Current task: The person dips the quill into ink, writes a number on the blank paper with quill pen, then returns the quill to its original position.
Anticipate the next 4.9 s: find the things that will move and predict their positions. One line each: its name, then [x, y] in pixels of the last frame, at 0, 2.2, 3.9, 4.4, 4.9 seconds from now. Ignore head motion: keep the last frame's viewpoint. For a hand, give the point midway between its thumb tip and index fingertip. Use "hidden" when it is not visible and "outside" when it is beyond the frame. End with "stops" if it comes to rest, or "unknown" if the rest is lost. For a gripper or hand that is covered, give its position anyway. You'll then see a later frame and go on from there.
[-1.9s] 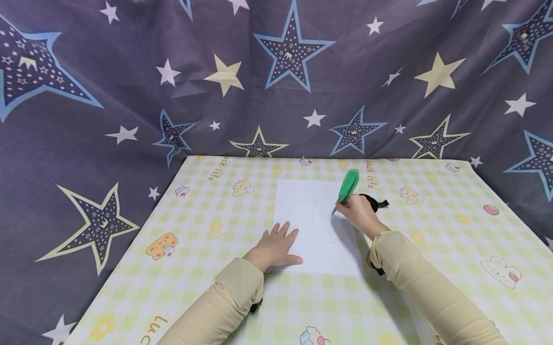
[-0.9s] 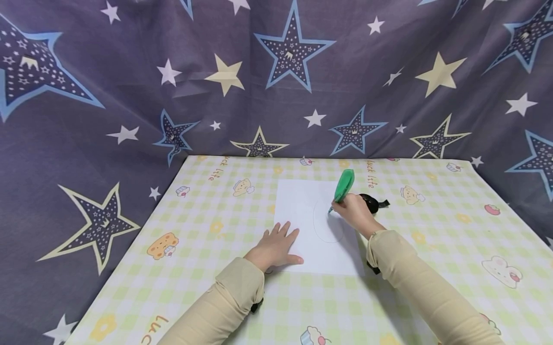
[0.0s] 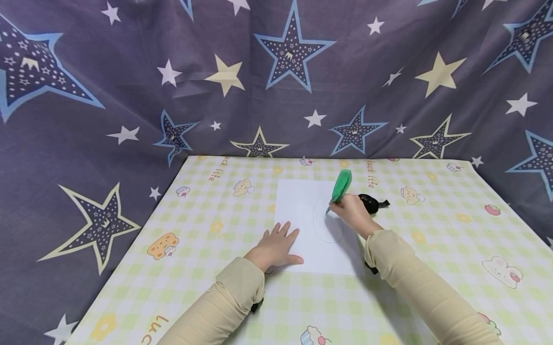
green feather quill pen: [340, 190] [332, 192] [327, 196] stops
right hand: [327, 207] [320, 210] [312, 213] stops

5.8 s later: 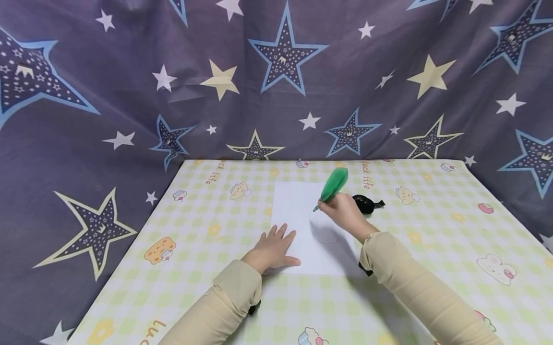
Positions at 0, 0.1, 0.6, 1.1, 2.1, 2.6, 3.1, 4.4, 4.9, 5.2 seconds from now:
green feather quill pen: [332, 188] [335, 185] [350, 176] [364, 172] [391, 171] [402, 173] [406, 181] [386, 209] [392, 218] [392, 220]
right hand: [313, 204] [314, 201] [325, 192] [337, 186] [361, 185] [372, 186] [380, 189] [382, 189] [378, 193] [379, 198]

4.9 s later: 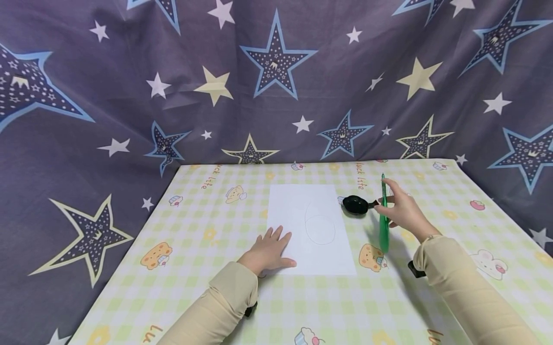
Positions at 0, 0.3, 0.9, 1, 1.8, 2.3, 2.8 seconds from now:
green feather quill pen: [384, 217] [385, 219] [384, 228] [383, 229] [383, 236] stops
right hand: [371, 192] [372, 197] [368, 209] [367, 211] [367, 219] [367, 219] [364, 210]

